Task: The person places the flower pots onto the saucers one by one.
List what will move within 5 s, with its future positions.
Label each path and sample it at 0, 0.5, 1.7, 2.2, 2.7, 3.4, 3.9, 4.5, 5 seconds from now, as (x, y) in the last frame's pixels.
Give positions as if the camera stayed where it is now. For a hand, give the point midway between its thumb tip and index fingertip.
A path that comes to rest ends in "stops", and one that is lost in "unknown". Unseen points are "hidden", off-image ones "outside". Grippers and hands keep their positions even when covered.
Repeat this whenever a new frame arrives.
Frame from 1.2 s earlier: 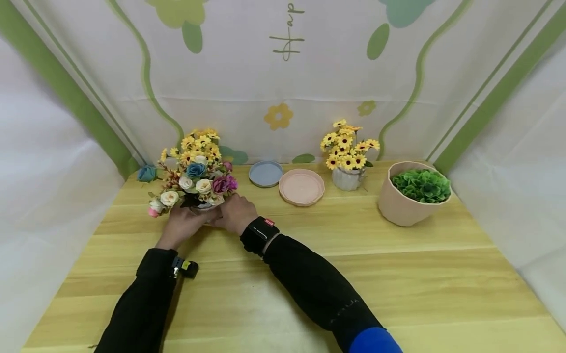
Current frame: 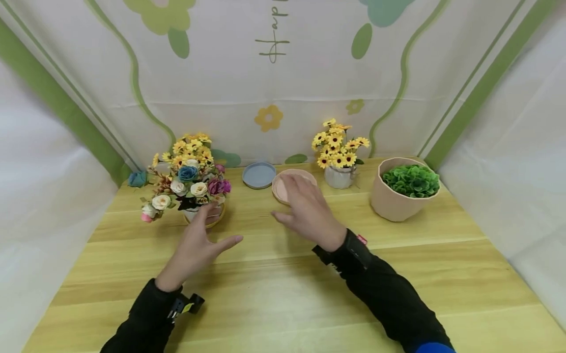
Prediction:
pink saucer: (294, 184) (294, 184) (294, 184) (296, 184) (296, 184) (296, 185) (296, 187) (294, 192) (292, 196)
pink pot with green plant: (404, 190) (404, 190) (404, 190) (402, 180) (399, 179) stops
left hand: (227, 220) (273, 208) (284, 194) (286, 188) (287, 185) (288, 186) (287, 189) (286, 193) (284, 199)
right hand: (275, 195) (346, 169) (379, 172) (377, 181) stops

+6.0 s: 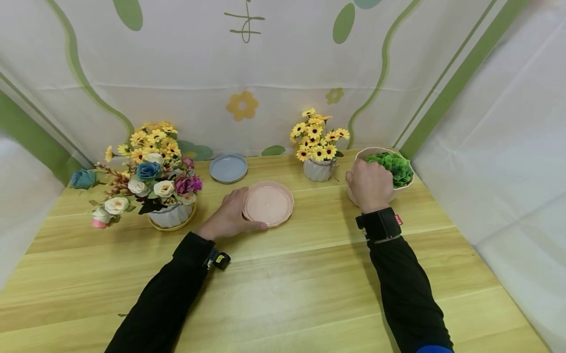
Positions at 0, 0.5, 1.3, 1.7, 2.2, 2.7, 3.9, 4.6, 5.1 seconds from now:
pink saucer: (268, 204) (266, 212) (263, 222) (263, 231) (263, 240) (264, 245) stops
pink pot with green plant: (382, 176) (381, 177) (381, 177) (380, 177) (380, 176) (381, 176) (364, 179) (349, 183) (339, 185)
left hand: (257, 207) (254, 214) (251, 225) (251, 233) (251, 242) (253, 247) stops
right hand: (359, 175) (358, 175) (358, 175) (358, 175) (358, 175) (357, 175) (341, 181) (328, 186) (316, 190)

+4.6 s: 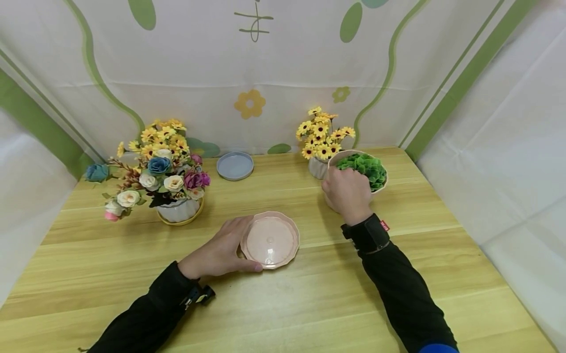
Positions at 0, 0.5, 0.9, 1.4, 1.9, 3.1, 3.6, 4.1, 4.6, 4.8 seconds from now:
pink pot with green plant: (355, 180) (345, 183) (339, 186) (333, 188) (327, 191) (317, 191) (295, 212) (279, 222) (275, 223) (274, 224)
right hand: (333, 183) (321, 187) (314, 191) (311, 196) (305, 201) (293, 208) (273, 237) (258, 253) (252, 257) (252, 256)

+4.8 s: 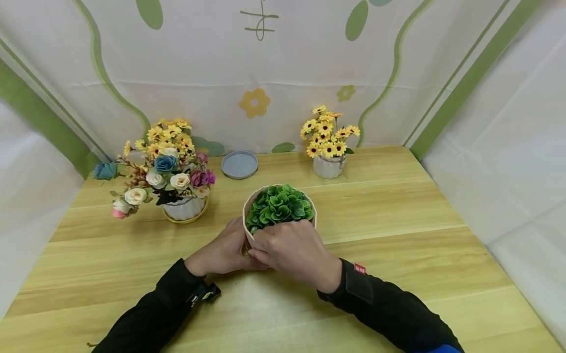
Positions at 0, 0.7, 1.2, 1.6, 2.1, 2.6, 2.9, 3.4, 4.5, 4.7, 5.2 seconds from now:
pink saucer: hidden hidden hidden hidden (276, 258) (276, 258) (276, 258) (274, 259) (276, 261) (276, 260) (263, 258)
pink pot with green plant: (279, 222) (276, 223) (276, 223) (276, 223) (275, 225) (278, 225) (275, 225) (273, 225) (271, 227) (270, 226) (252, 225)
left hand: (268, 239) (265, 239) (260, 235) (260, 232) (256, 225) (257, 225) (260, 225) (264, 226) (262, 226) (260, 226) (244, 225)
right hand: (258, 254) (255, 256) (255, 256) (255, 253) (278, 214) (300, 208) (286, 225) (284, 227) (281, 226) (280, 225) (263, 222)

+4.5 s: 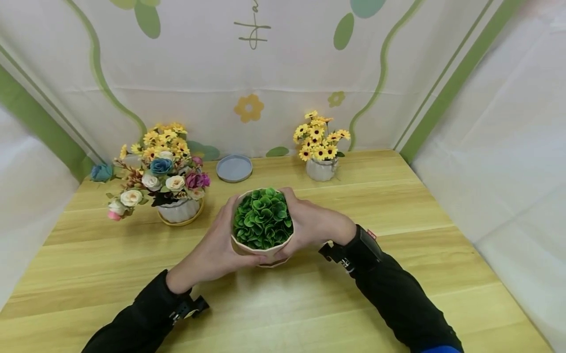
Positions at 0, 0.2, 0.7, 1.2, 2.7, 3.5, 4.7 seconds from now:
pink saucer: (269, 259) (268, 258) (256, 256) (246, 257) (218, 258) (200, 259) (183, 259)
pink pot with green plant: (264, 226) (262, 225) (245, 224) (231, 224) (195, 225) (174, 226) (157, 226)
white pot with multicolored roses: (171, 189) (171, 189) (171, 189) (171, 189) (171, 189) (157, 182) (144, 178)
left hand: (254, 226) (253, 225) (238, 224) (221, 225) (180, 226) (159, 225) (141, 224)
right hand: (273, 225) (272, 224) (256, 222) (242, 223) (208, 222) (191, 218) (175, 215)

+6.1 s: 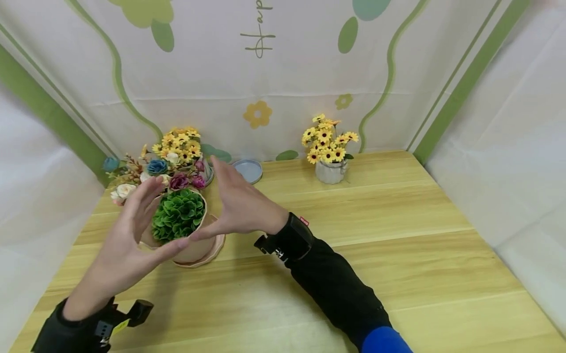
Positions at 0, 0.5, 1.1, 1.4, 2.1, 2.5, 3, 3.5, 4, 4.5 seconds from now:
left hand: (166, 211) (215, 191) (250, 165) (252, 163) (254, 165) (257, 170) (261, 175) (258, 177) (241, 175) (239, 170)
right hand: (197, 194) (236, 167) (295, 130) (331, 117) (377, 126) (382, 136) (372, 145) (360, 147) (337, 152) (329, 153)

